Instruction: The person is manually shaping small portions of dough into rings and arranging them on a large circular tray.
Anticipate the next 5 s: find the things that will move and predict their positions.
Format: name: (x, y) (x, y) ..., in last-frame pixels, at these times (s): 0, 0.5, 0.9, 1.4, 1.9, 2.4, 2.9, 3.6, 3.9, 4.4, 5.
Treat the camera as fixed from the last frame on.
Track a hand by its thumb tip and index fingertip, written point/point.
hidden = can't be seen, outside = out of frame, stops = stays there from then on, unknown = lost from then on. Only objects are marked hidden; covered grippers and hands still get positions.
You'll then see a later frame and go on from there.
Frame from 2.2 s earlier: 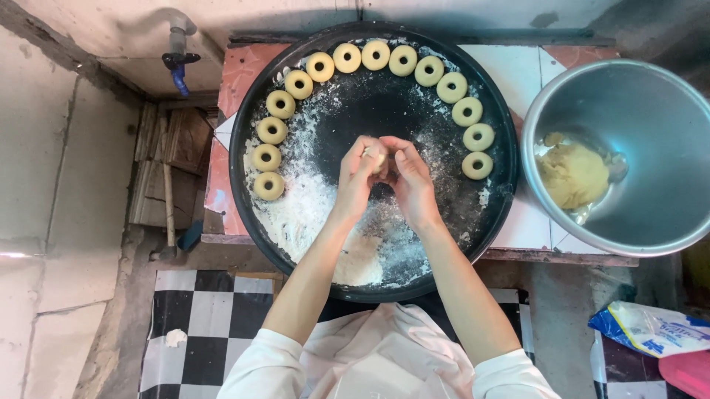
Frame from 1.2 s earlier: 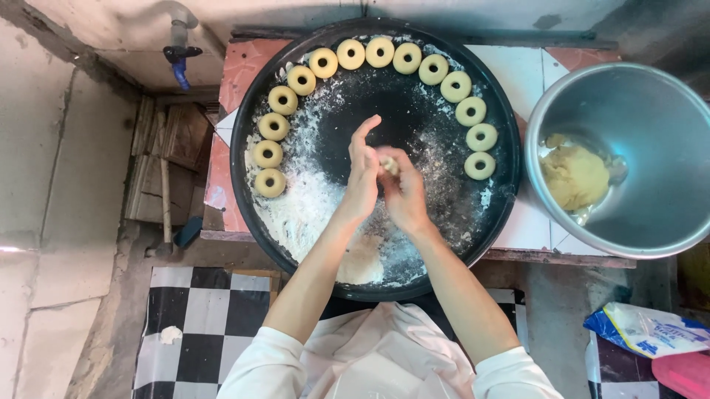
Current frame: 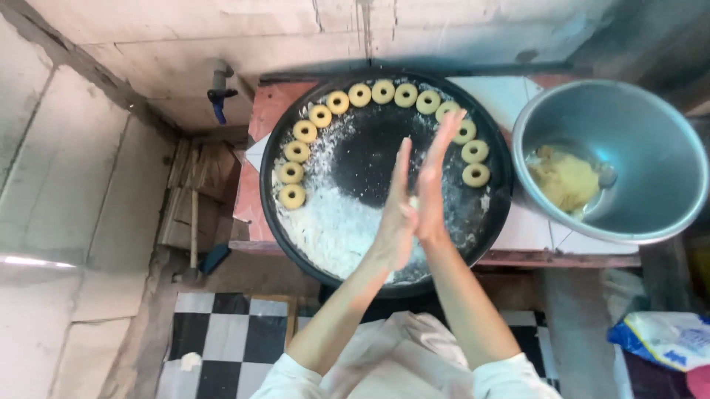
small piece of pale yellow dough: (414, 204) (415, 193) (416, 184) (427, 204) (439, 223) (405, 178) (385, 151) (384, 157) (387, 156) (379, 161) (370, 158)
left hand: (399, 205)/(402, 142) (419, 231)/(417, 138) (424, 218)/(411, 131) (446, 262)/(429, 165) (450, 265)/(437, 160) (423, 199)/(425, 160) (389, 127)/(398, 134) (383, 138)/(401, 155) (385, 136)/(405, 157) (368, 132)/(392, 151) (349, 129)/(376, 144)
right hand: (402, 194)/(435, 123) (421, 189)/(437, 140) (420, 199)/(438, 150) (428, 231)/(433, 189) (466, 197)/(466, 156) (417, 199)/(438, 158) (387, 153)/(386, 141) (386, 155)/(381, 176) (391, 158)/(386, 179) (379, 163)/(372, 175) (385, 172)/(376, 180)

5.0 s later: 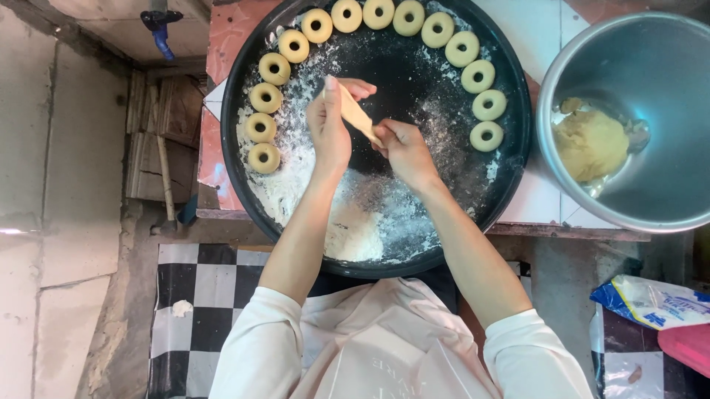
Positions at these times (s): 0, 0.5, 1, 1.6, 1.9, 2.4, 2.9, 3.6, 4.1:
small piece of pale yellow dough: (357, 114) (351, 105) (340, 104) (382, 104) (337, 93) (355, 107) (346, 108) (389, 129) (402, 117)
left hand: (328, 79)/(366, 98) (297, 81)/(339, 85) (288, 76)/(322, 67) (393, 107)/(404, 97) (343, 89)/(368, 104) (360, 92)/(372, 79) (336, 86)/(343, 85) (339, 87)/(370, 75) (363, 88)/(376, 85)
right hand: (377, 128)/(366, 138) (380, 136)/(390, 91) (374, 131)/(375, 127) (405, 115)/(417, 88) (397, 120)/(393, 109) (392, 122)/(387, 113) (380, 124)/(382, 111) (388, 133)/(373, 122) (397, 113)/(390, 107)

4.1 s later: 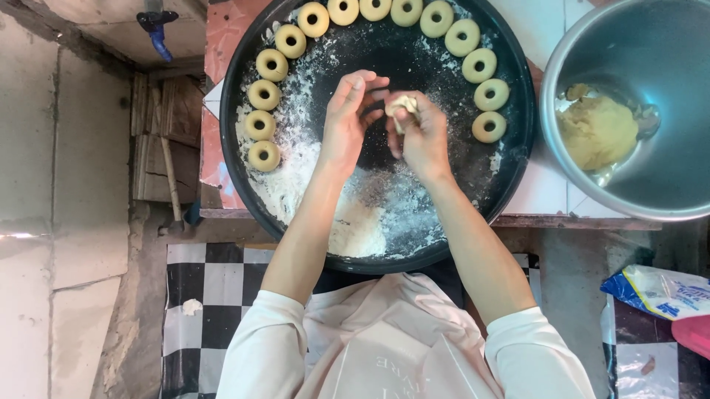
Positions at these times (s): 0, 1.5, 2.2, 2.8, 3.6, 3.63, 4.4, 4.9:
small piece of pale yellow dough: (402, 110) (422, 106) (428, 94) (422, 104) (362, 92) (359, 91) (352, 100) (346, 103)
left hand: (361, 81)/(374, 78) (390, 98)/(391, 94) (388, 99)/(389, 95) (404, 117)/(408, 87) (371, 89)/(378, 80) (378, 92)/(374, 77) (361, 90)/(368, 76) (336, 82)/(346, 96)
right hand: (397, 106)/(389, 99) (409, 103)/(404, 97) (418, 100)/(415, 86) (417, 98)/(412, 82) (409, 91)/(376, 95) (409, 92)/(376, 95) (395, 102)/(375, 105) (394, 105)/(378, 105)

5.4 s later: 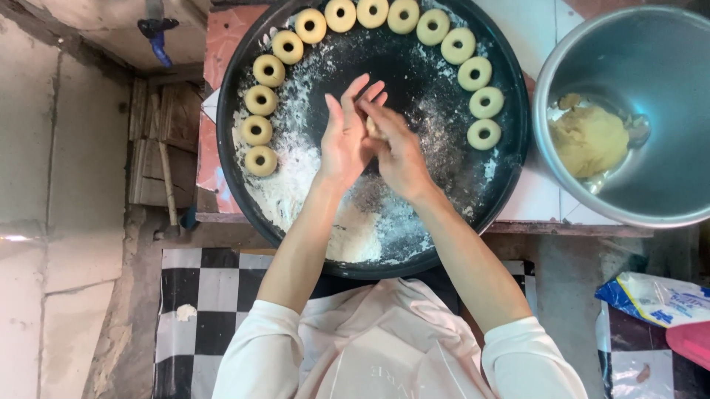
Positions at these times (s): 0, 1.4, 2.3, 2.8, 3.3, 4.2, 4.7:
small piece of pale yellow dough: (374, 126) (414, 118) (421, 110) hidden hidden (383, 173) (368, 186)
left hand: (324, 99)/(369, 78) (355, 94)/(400, 91) (378, 90)/(393, 77) (391, 110)/(395, 38) (397, 130)/(390, 45) (367, 104)/(369, 37) (352, 150)/(346, 55)
right hand: (365, 142)/(361, 106) (409, 102)/(400, 104) (414, 103)/(417, 90) (401, 96)/(415, 22) (411, 134)/(425, 57) (398, 163)/(408, 81) (385, 162)/(417, 69)

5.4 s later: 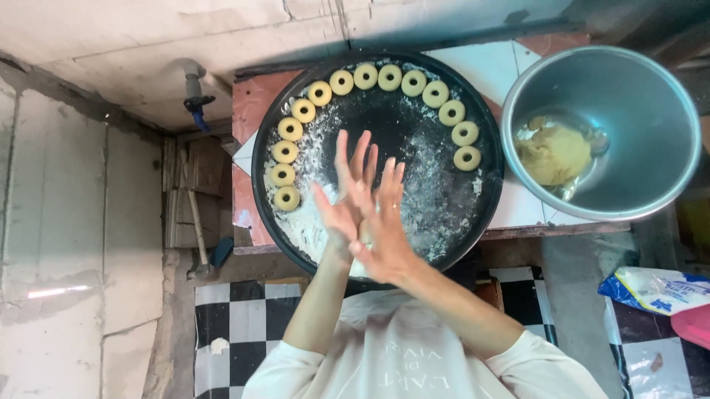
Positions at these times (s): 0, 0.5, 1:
small piece of pale yellow dough: (367, 228) (377, 225) (395, 223)
left hand: (333, 208)/(373, 159) (354, 209)/(361, 153) (343, 223)/(373, 163)
right hand: (350, 244)/(356, 178) (365, 242)/(373, 169) (390, 212)/(412, 130)

